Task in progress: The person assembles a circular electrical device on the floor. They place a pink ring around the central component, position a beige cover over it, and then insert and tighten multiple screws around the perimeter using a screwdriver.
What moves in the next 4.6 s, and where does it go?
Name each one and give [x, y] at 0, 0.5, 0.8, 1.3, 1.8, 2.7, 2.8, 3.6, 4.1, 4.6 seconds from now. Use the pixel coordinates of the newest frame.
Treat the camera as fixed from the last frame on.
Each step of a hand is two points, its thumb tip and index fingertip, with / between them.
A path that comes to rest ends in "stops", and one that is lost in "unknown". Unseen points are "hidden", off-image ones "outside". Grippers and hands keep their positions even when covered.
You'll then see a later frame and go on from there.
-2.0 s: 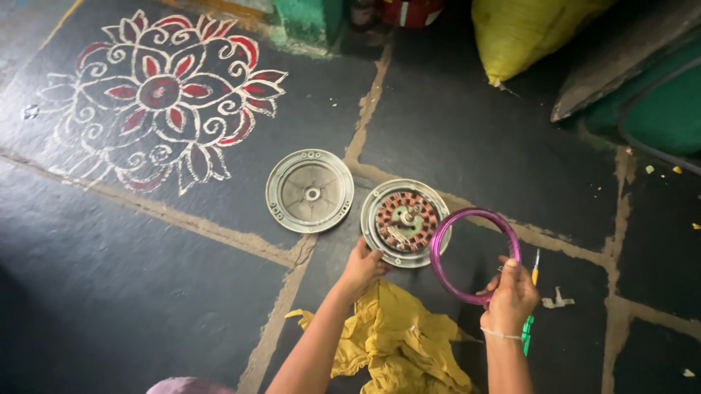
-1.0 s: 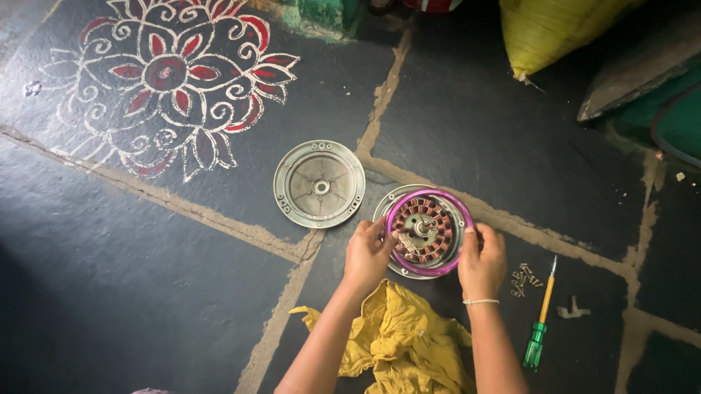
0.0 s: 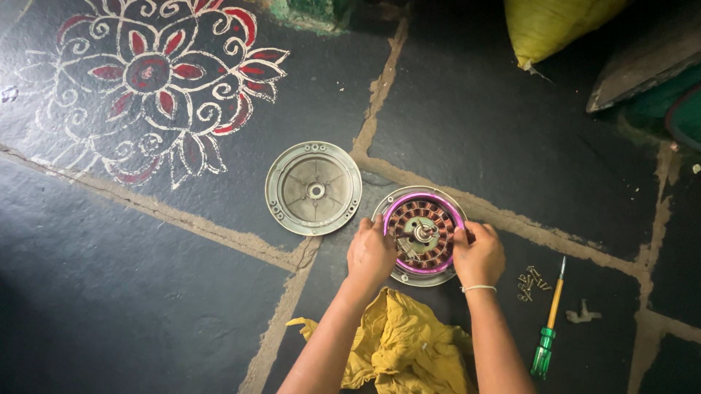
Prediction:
left hand: [391, 233]/[379, 214] [391, 234]/[382, 219] [390, 237]/[382, 217] [391, 222]/[382, 207] [401, 253]/[382, 223] [372, 235]/[377, 231] [372, 234]/[375, 228] [392, 199]/[379, 217] [381, 216]/[377, 234] [375, 219]/[370, 226]
right hand: [457, 230]/[464, 226] [456, 227]/[462, 224] [456, 231]/[464, 228] [457, 237]/[464, 233] [450, 251]/[459, 235] [423, 247]/[430, 197] [420, 247]/[431, 201] [469, 201]/[454, 228] [460, 193]/[455, 212] [485, 215]/[473, 225]

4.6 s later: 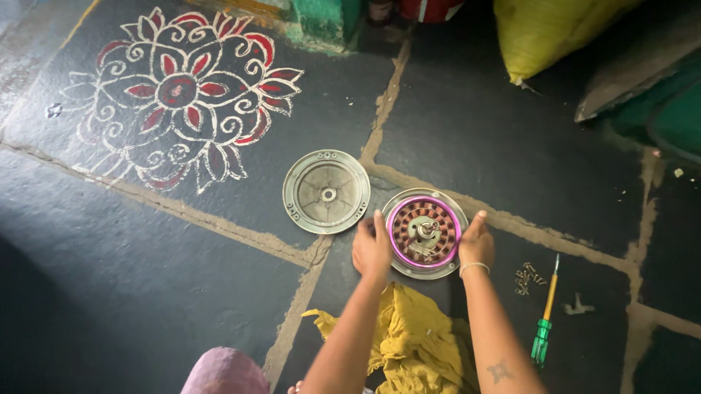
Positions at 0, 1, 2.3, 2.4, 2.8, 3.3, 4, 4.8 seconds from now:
beige round cover: [326, 193] [326, 193] [326, 193] [326, 193] [326, 193] [326, 193] [326, 193] [312, 178]
left hand: [380, 214]/[376, 222] [391, 200]/[383, 213] [411, 182]/[402, 203] [407, 185]/[401, 206] [382, 208]/[378, 210] [392, 194]/[389, 213] [388, 201]/[382, 208] [321, 207]/[327, 189]
right hand: [482, 211]/[472, 223] [465, 202]/[457, 223] [470, 209]/[460, 233] [467, 207]/[462, 231] [478, 215]/[469, 230] [470, 216]/[459, 235] [473, 217]/[480, 221] [479, 233]/[487, 227]

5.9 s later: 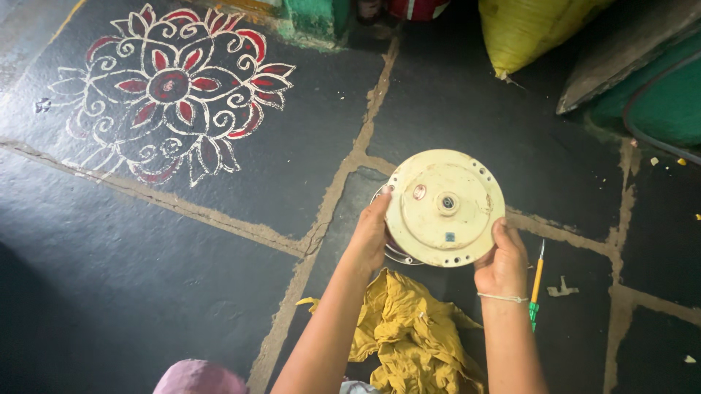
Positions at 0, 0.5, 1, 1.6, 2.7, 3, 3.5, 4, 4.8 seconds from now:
beige round cover: [445, 208] [497, 200] [469, 200] [442, 197] [422, 214] stops
left hand: [387, 191]/[407, 194] [409, 234]/[402, 202] [426, 211]/[421, 193] [406, 199]/[418, 200] [368, 188]/[407, 192] [369, 187]/[410, 195] [368, 188]/[412, 196] [360, 190]/[406, 198] [352, 192]/[405, 192]
right hand: [502, 220]/[494, 209] [552, 228]/[535, 214] [528, 222]/[519, 207] [488, 229]/[477, 216] [468, 238]/[457, 229] stops

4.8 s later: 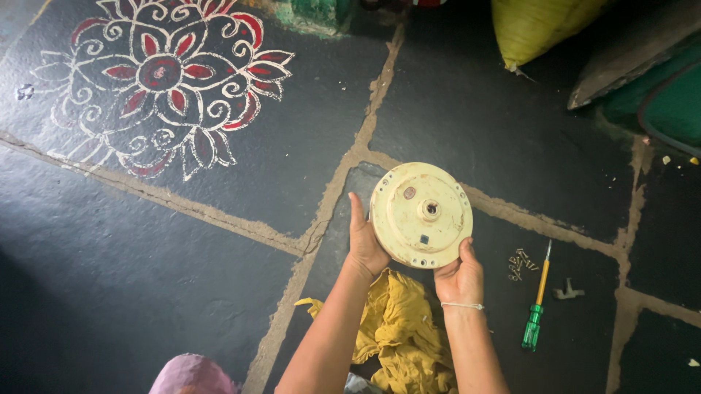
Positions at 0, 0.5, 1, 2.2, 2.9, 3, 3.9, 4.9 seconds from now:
left hand: [348, 194]/[404, 192] [347, 198]/[400, 195] [358, 196]/[400, 195] [381, 202]/[373, 197] stops
right hand: [469, 238]/[460, 228] [469, 237]/[461, 228] [468, 236]/[459, 226] [457, 237]/[457, 239] [452, 243]/[451, 240] stops

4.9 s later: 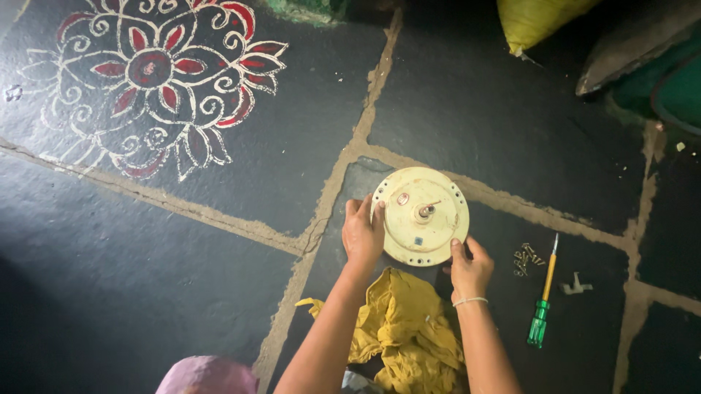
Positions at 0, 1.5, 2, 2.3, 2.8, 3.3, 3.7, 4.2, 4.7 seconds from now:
left hand: [381, 205]/[372, 196] [389, 172]/[381, 201] [383, 177]/[377, 208] [376, 185]/[376, 210] [394, 173]/[384, 192] [403, 170]/[386, 198] [403, 169]/[384, 195] [381, 195]/[372, 191] [378, 192]/[376, 188]
right hand: [453, 241]/[455, 233] [473, 191]/[462, 199] [467, 189]/[451, 212] [467, 178]/[460, 198] [474, 201]/[460, 222] [476, 200]/[453, 220] [469, 206]/[450, 231] [468, 220]/[451, 232] [475, 199]/[447, 206]

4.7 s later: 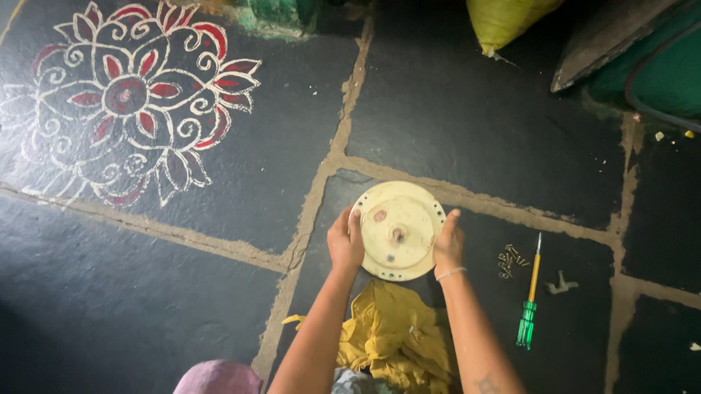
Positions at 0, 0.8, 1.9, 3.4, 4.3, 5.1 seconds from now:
left hand: [356, 210]/[355, 206] [354, 208]/[356, 213] [342, 224]/[357, 211] [350, 214]/[367, 200] [350, 207]/[369, 196] [353, 203]/[366, 207]
right hand: [456, 210]/[430, 217] [458, 211]/[430, 222] [440, 213]/[439, 202] [449, 210]/[445, 197] [442, 202]/[435, 190] [446, 215]/[443, 202]

